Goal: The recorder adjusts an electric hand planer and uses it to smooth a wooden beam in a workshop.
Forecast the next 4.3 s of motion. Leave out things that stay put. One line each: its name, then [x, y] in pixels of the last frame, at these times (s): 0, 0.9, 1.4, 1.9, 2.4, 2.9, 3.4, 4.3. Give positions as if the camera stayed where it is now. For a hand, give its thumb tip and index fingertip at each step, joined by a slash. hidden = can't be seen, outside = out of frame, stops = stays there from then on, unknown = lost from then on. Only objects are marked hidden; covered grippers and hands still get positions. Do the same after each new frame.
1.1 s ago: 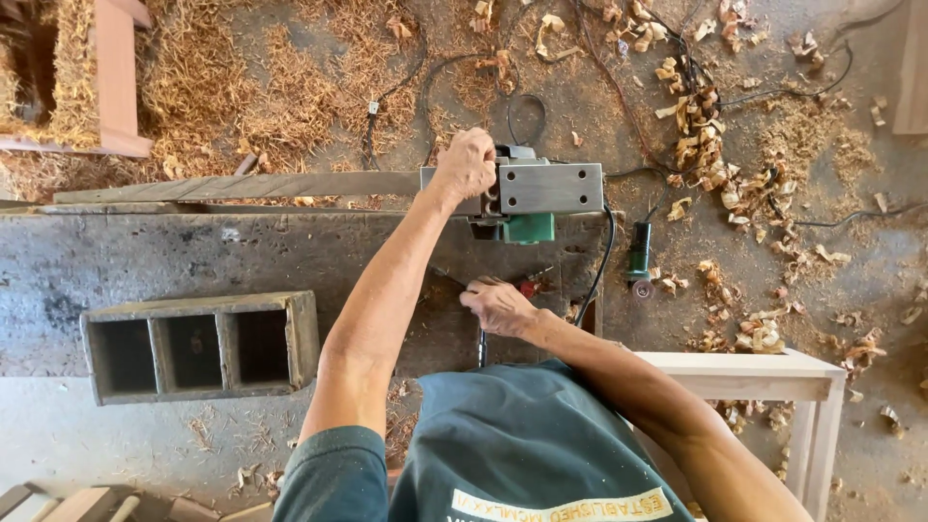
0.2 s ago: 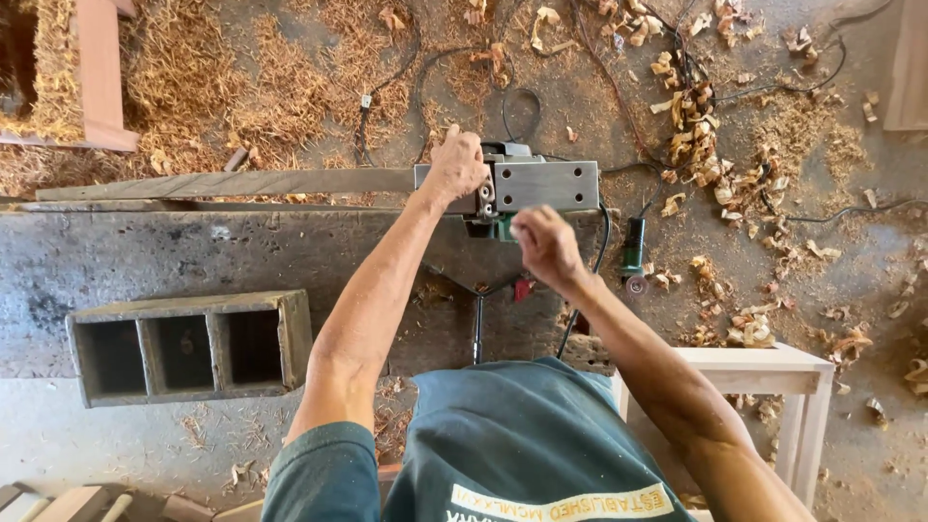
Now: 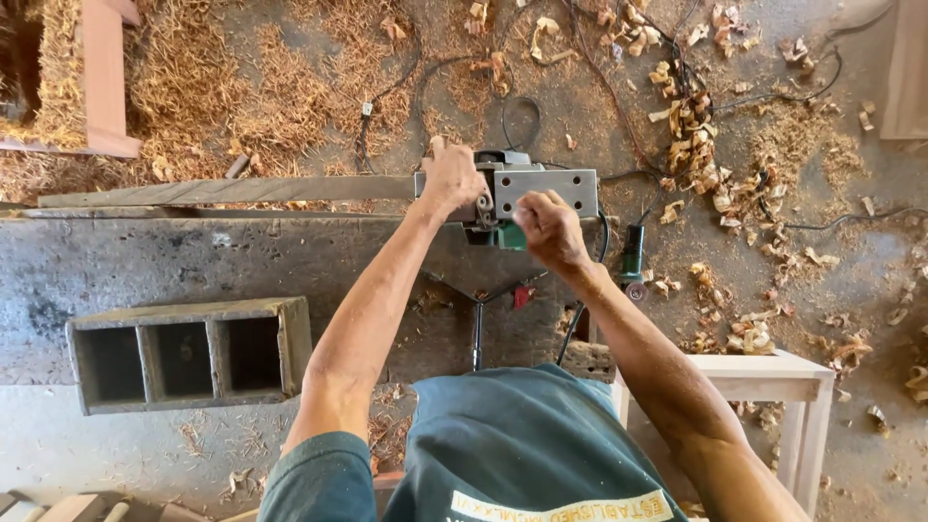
dark metal planer blade holder: [484, 200] [466, 260] [448, 328] [423, 346] [370, 293] [385, 332] [397, 337] [387, 335]
left hand: [472, 172]/[465, 166] [418, 269]/[430, 253] [430, 357]/[425, 363] [384, 355]/[396, 364] [363, 388]/[370, 391] [340, 355]/[354, 347] [363, 349]/[379, 361] [369, 343]/[360, 332]
right hand: [518, 210]/[519, 202] [479, 268]/[468, 267] [446, 343]/[456, 336] [419, 361]/[416, 357] [373, 295]/[391, 298] [412, 361]/[386, 350] [382, 373]/[361, 352] [512, 202]/[511, 203]

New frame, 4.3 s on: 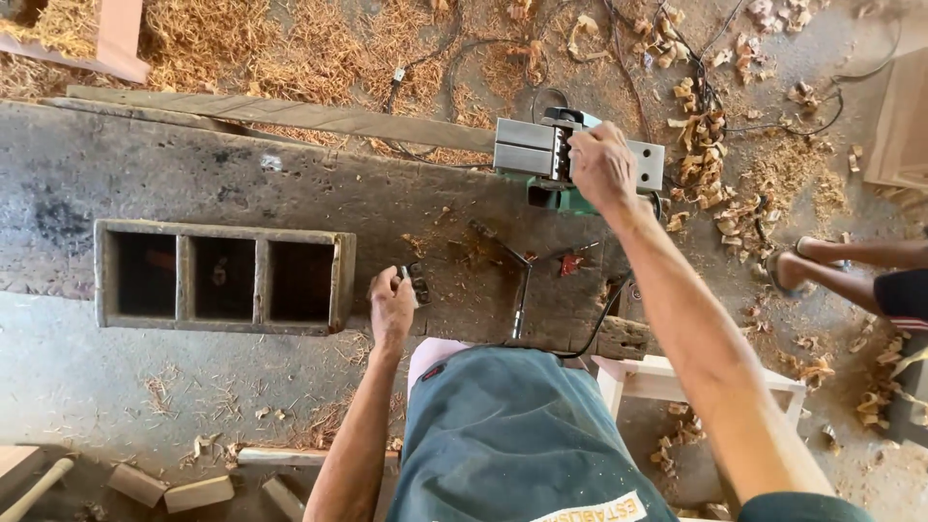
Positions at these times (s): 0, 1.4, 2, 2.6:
dark metal planer blade holder: [561, 154] [519, 247] [430, 262] [464, 303]
left hand: [405, 281]/[395, 270] [484, 271]/[479, 256] [425, 267]/[432, 267] [455, 313]/[464, 312]
right hand: [581, 146]/[578, 147] [533, 234]/[533, 230] [607, 146]/[600, 147] [562, 102]/[545, 98]

